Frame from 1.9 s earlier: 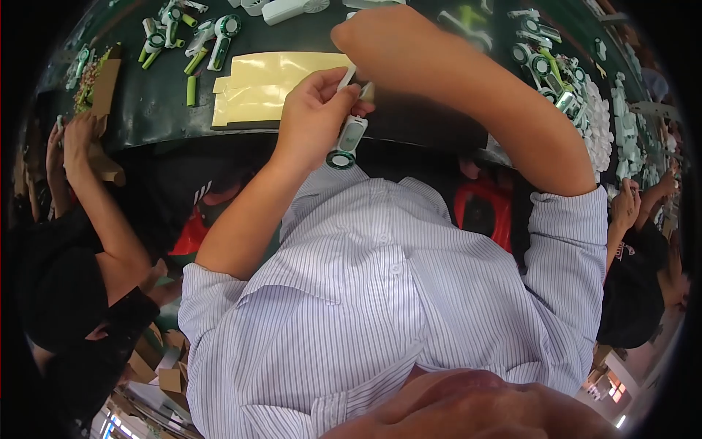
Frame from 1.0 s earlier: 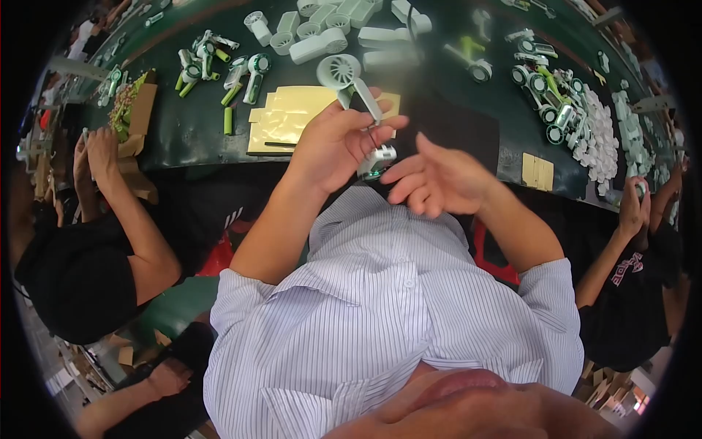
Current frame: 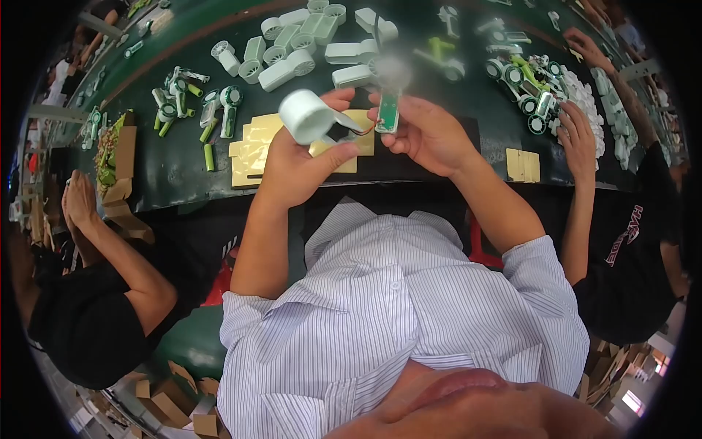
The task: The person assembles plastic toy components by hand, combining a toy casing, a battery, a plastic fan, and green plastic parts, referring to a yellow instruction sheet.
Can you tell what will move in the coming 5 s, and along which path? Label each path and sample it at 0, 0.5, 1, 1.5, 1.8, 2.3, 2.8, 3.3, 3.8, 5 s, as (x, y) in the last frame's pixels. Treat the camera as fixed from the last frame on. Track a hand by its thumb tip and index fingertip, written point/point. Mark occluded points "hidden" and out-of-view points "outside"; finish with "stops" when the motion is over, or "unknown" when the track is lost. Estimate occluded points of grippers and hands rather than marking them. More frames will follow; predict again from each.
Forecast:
mint fan casing with round grille: (316, 119) (389, 154) (389, 158) (330, 113) (327, 118) (333, 117) (333, 121) (338, 117) (376, 111) (678, 285)
fan front assembly with green ring: (388, 99) (385, 91) (390, 91) (375, 86) (372, 89) (371, 92) (347, 104) (353, 109) (373, 128) hidden
left hand: (355, 144)/(347, 104) (370, 166)/(386, 116) (374, 166)/(388, 130) (375, 131)/(362, 110) (370, 130)/(357, 109) (376, 132)/(361, 110) (381, 135)/(367, 116) (386, 143)/(370, 105) (384, 147)/(356, 84) (334, 67)/(348, 58)
right hand: (405, 97)/(375, 97) (396, 100)/(374, 106) (402, 104)/(377, 104) (385, 112)/(371, 91) (391, 113)/(380, 89) (391, 115)/(378, 92) (385, 126)/(375, 99) (386, 126)/(376, 102) (404, 134)/(394, 83) unknown

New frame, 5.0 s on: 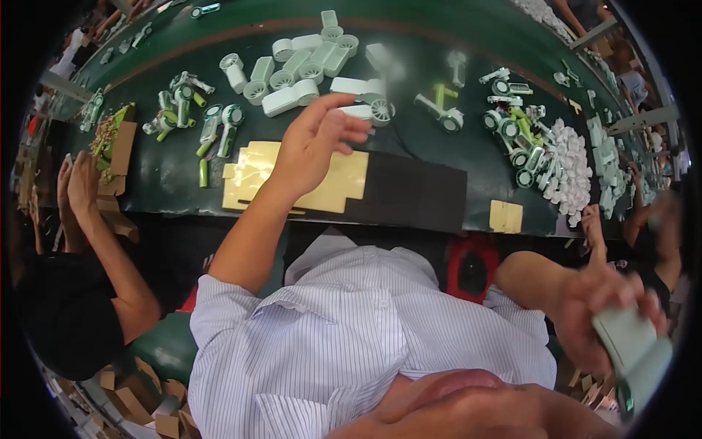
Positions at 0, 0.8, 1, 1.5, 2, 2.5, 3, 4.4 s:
mint fan casing with round grille: (634, 349) (672, 196) outside outside outside hidden hidden hidden
fan front assembly with green ring: (625, 393) hidden (569, 50) outside outside hidden hidden hidden
mint fan casing with round grille: (367, 112) (367, 112) (367, 112) (367, 112) (367, 112) (367, 112) (373, 103) (351, 99)
fan front assembly with green ring: hidden hidden hidden hidden outside (420, 101) (414, 217) (388, 177)
lime green battery: hidden hidden hidden (495, 24) (489, 38) (476, 68) (436, 151) (377, 117)
left hand: (338, 109)/(352, 99) (358, 142)/(362, 126) (367, 155)/(369, 135) (360, 161)/(363, 139) (349, 107)/(357, 99) (417, 177)/(412, 151) (389, 123)/(381, 94) (376, 115)/(370, 96)
right hand: (581, 378)/(653, 320) (621, 268)/(683, 195) (494, 10)/outside outside outside (427, 130)/(436, 93) (445, 174)/(433, 162) (394, 149)/(392, 117)

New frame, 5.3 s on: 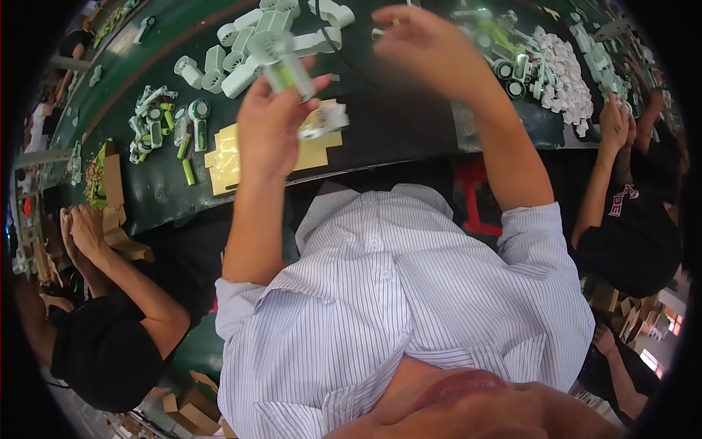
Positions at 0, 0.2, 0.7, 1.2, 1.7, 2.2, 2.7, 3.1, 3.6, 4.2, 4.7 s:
mint fan casing with round grille: (281, 63) (250, 104) (308, 99) (328, 97) (333, 111) (329, 97) (327, 106) (320, 104) (322, 92) stops
fan front assembly with green ring: (322, 121) (281, 170) (317, 181) (322, 183) (324, 182) (323, 182) (329, 181) (331, 178) (336, 180) stops
lime green battery: (285, 76) (290, 88) (300, 112) (311, 114) hidden hidden hidden hidden hidden hidden hidden
left hand: (299, 82)/(295, 63) (259, 127)/(266, 98) (309, 122)/(313, 105) (320, 125)/(318, 101) (322, 121)/(318, 104) (321, 124)/(317, 105) (319, 127)/(319, 102) (319, 121)/(315, 99) (321, 128)/(312, 100) (327, 114)/(322, 91) (333, 110)/(324, 88)
right hand: (380, 56)/(376, 28) (373, 103)/(356, 89) (362, 109)/(350, 100) (360, 71)/(346, 63) (325, 99)/(313, 96) (328, 106)/(320, 99) (331, 102)/(330, 97) (330, 107)/(325, 95) (327, 96)/(311, 60) (340, 87)/(331, 75) (339, 107)/(334, 92)

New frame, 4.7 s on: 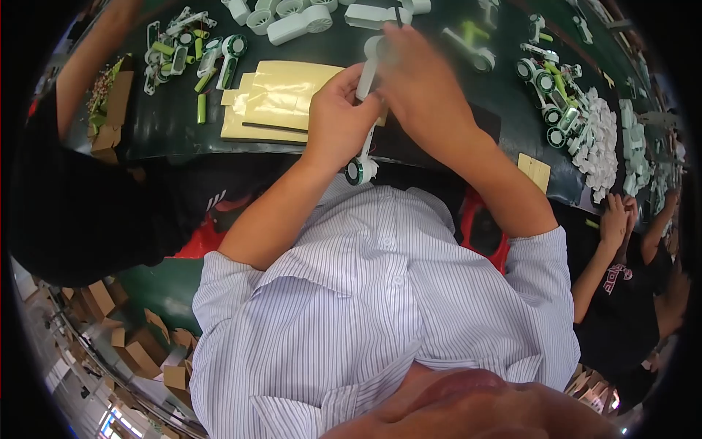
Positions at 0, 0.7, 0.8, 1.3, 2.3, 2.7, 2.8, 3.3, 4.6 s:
mint fan casing with round grille: (371, 66) (368, 60) (366, 58) (387, 61) (395, 72) (387, 67) (384, 67) (384, 83) (384, 82)
lime green battery: hidden (366, 74) (364, 71) (380, 79) (381, 83) (381, 84) (383, 87) hidden hidden
left hand: (379, 90)/(376, 65) (372, 88)/(369, 63) (370, 85)/(368, 63) (393, 100)/(391, 64) (386, 101)/(384, 69) (381, 89)/(370, 68) (380, 88)/(370, 69) (382, 92)/(374, 72) (379, 91)/(384, 72)
right hand: (387, 89)/(387, 72) (415, 74)/(417, 58) (430, 74)/(424, 46) (425, 96)/(400, 82) (429, 106)/(402, 92) (411, 68)/(396, 47) (404, 66)/(390, 50) (397, 69)/(391, 59) (399, 74)/(397, 63)

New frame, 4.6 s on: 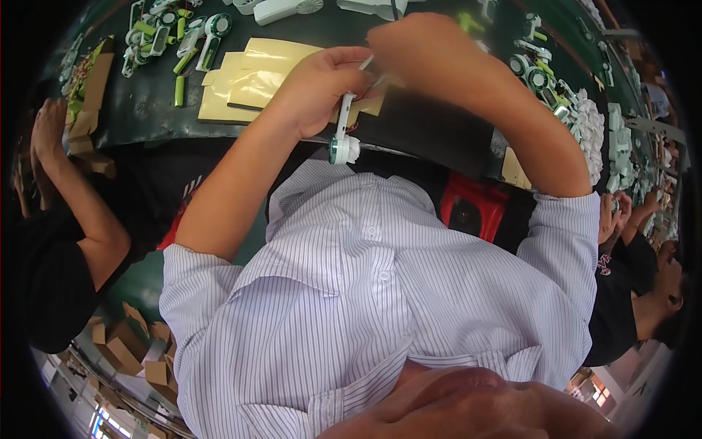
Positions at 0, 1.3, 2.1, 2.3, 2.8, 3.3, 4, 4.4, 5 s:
mint fan casing with round grille: (373, 68) (360, 37) (337, 6) (320, 2) (331, 30) (339, 28) (344, 35) (357, 31) (393, 63)
fan front assembly with green ring: (344, 138) (355, 137) (383, 77) (420, 41) (436, 29) (400, 28) (375, 28) (360, 35) (369, 76)
left hand: (368, 77)/(373, 58) (374, 62)/(370, 44) (353, 34)/outside (339, 16)/outside (381, 58)/(368, 26) (378, 61)/(365, 29) (390, 60)/(362, 16) (370, 26)/(362, 1) (392, 92)/(398, 38)
right hand: (390, 60)/(389, 48) (416, 91)/(415, 93) (403, 80)/(363, 73) (428, 55)/(393, 37) (413, 64)/(406, 39) (406, 65)/(406, 35) (396, 72)/(398, 57) (394, 67)/(397, 32) (426, 95)/(432, 49)

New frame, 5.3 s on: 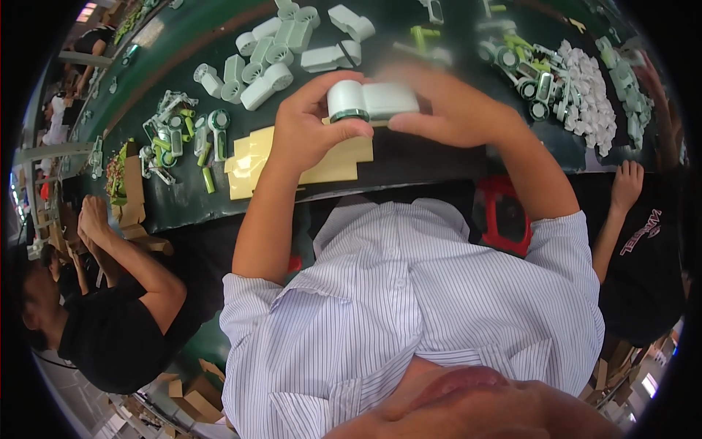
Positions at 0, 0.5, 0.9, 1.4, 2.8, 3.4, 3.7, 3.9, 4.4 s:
mint fan casing with round grille: (371, 100) hidden (683, 238) outside outside hidden hidden hidden hidden
fan front assembly with green ring: (355, 115) hidden (660, 305) outside outside hidden hidden hidden hidden
fan front assembly with green ring: hidden hidden hidden hidden outside outside (458, 48) (450, 65) (425, 194)
lime green battery: hidden hidden hidden hidden hidden (437, 9) (430, 107) (414, 123) (424, 162)
left hand: (373, 127)/(359, 77) (323, 72)/(352, 58) (342, 87)/(353, 75) (349, 110)/(354, 90) (382, 134)/(377, 109) (424, 81)/(364, 15) (391, 87)/(382, 67) (430, 135)/(425, 107) (435, 183)/(425, 151)

